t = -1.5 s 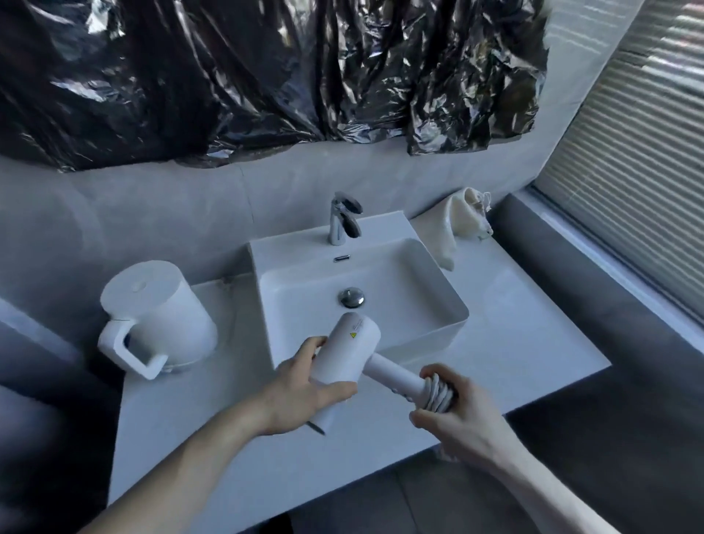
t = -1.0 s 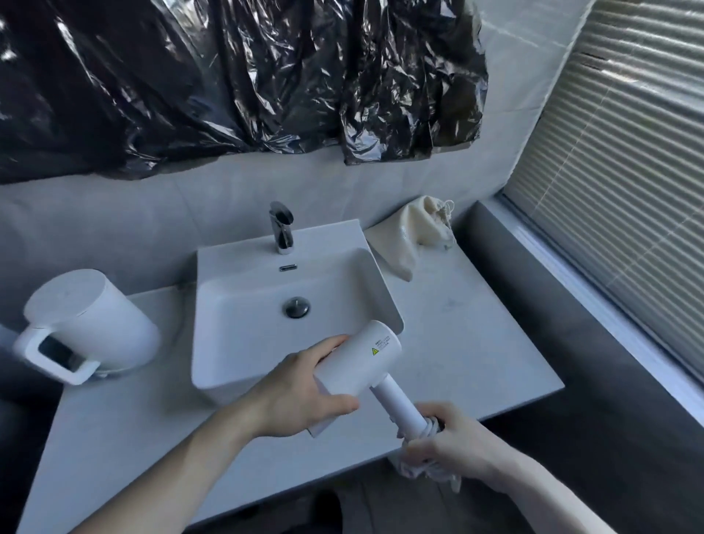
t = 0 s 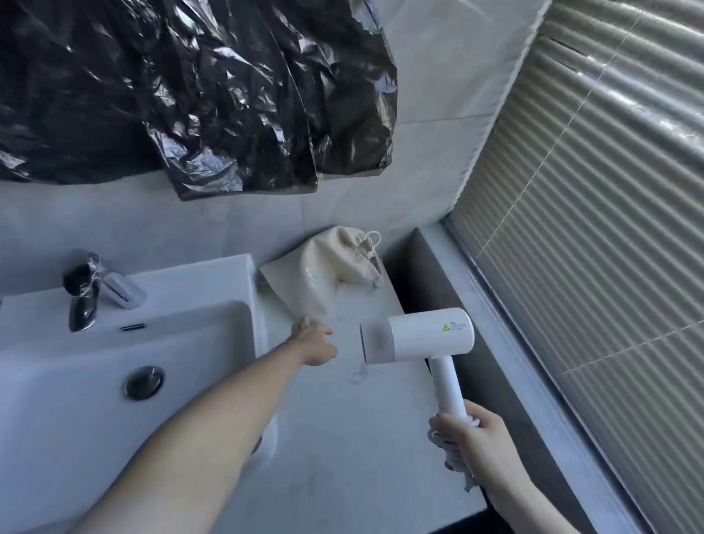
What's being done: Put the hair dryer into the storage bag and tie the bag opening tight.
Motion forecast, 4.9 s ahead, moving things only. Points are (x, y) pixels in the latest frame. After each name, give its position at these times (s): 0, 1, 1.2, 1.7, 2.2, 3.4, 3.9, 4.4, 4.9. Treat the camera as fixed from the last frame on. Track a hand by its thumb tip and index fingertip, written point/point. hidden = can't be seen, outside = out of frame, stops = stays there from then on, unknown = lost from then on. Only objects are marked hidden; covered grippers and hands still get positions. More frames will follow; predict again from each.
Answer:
white hair dryer: (436, 348) (464, 348) (470, 346) (477, 366) (404, 374) (392, 363) (417, 406) hidden hidden
beige drawstring storage bag: (319, 270) (353, 433) (349, 435) (347, 437) (322, 444) (338, 409) (424, 443) (413, 448) (401, 439)
left hand: (331, 352)/(329, 331) (378, 450)/(372, 452) (445, 477)/(409, 458) (367, 462)/(388, 460) (373, 449)/(345, 397) (373, 404)/(327, 349) (386, 415)/(381, 344) (417, 406)/(382, 341) (393, 427)/(375, 349)
right hand: (437, 432)/(452, 434) (469, 409)/(481, 417) (476, 407)/(486, 416) (503, 430)/(514, 441) (464, 411)/(476, 412) (446, 383)/(452, 380) (452, 398)/(446, 390) (419, 391)/(423, 394) (400, 398)/(387, 375)

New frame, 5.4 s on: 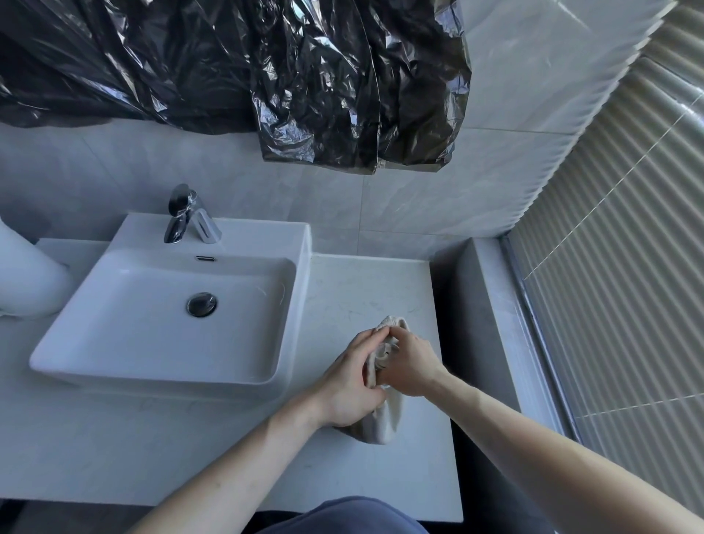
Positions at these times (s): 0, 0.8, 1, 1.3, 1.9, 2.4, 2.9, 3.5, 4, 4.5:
white hair dryer: hidden (377, 365) (382, 372) hidden hidden hidden (387, 405) (389, 371) hidden hidden
beige drawstring storage bag: (377, 410) (362, 400) (363, 393) (374, 399) (363, 404) (383, 437) (379, 423) (389, 410) (382, 408) (391, 403)
left hand: (372, 391)/(382, 330) (356, 382)/(367, 323) (350, 380)/(357, 322) (368, 383)/(366, 324) (353, 332)/(357, 335) (377, 398)/(376, 384) (351, 372)/(354, 380) (345, 340)/(346, 360) (352, 337)/(351, 359) (301, 339)/(287, 362)
right hand: (375, 374)/(377, 344) (376, 378)/(377, 329) (389, 369)/(398, 328) (389, 387)/(409, 351) (428, 378)/(402, 366) (409, 367)/(393, 367) (366, 471)/(376, 419) (421, 402)/(420, 389) (380, 376)/(367, 352) (397, 358)/(391, 360)

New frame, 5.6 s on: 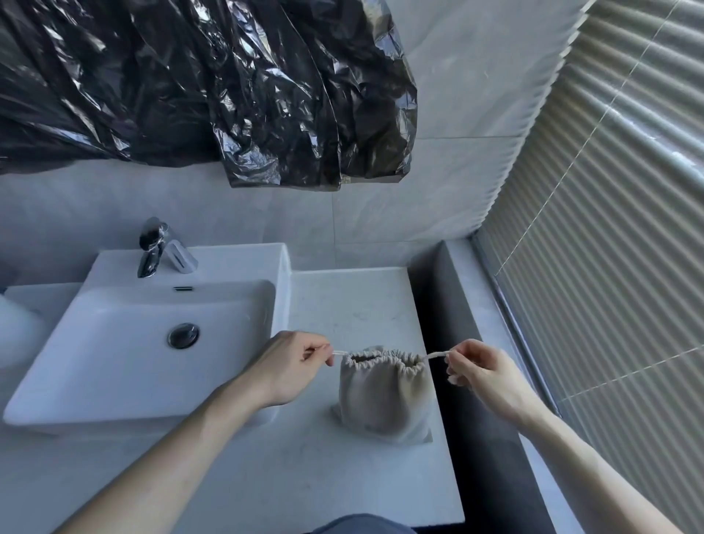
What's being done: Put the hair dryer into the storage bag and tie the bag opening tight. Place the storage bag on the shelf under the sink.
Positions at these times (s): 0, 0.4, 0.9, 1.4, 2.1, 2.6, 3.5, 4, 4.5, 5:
beige drawstring storage bag: (384, 396) (369, 379) (352, 365) (348, 373) (348, 376) (341, 382) (200, 480) outside outside outside
left hand: (329, 344)/(324, 366) (290, 336)/(283, 357) (255, 316)/(256, 335) (254, 320)/(256, 333) (309, 380)/(297, 394) (311, 408)/(315, 407) (184, 431)/(209, 427) outside outside outside
right hand: (450, 357)/(449, 370) (490, 337)/(490, 355) (519, 309)/(514, 316) (492, 315)/(490, 323) (373, 349)/(389, 371) (355, 348)/(371, 357) (234, 496)/(261, 432) outside outside outside

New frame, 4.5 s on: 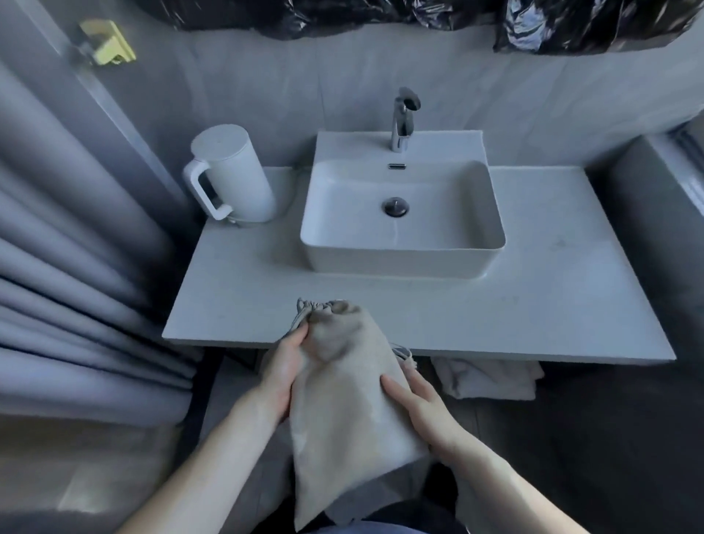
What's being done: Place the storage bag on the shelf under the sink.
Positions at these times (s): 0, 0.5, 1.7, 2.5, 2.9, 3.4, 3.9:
beige drawstring storage bag: (347, 405) (293, 380) (245, 440) (296, 370) (299, 347) stops
left hand: (311, 320)/(329, 325) (293, 359)/(303, 346) (227, 434)/(236, 417) (284, 365)/(286, 358) (289, 339)/(287, 330) (288, 346)/(283, 334) (288, 348)/(284, 346)
right hand: (379, 379)/(377, 360) (267, 458)/(293, 375) (258, 437)/(255, 438) (307, 374)/(305, 370) (313, 345)/(314, 339) (308, 357)/(323, 347) (317, 360)/(322, 353)

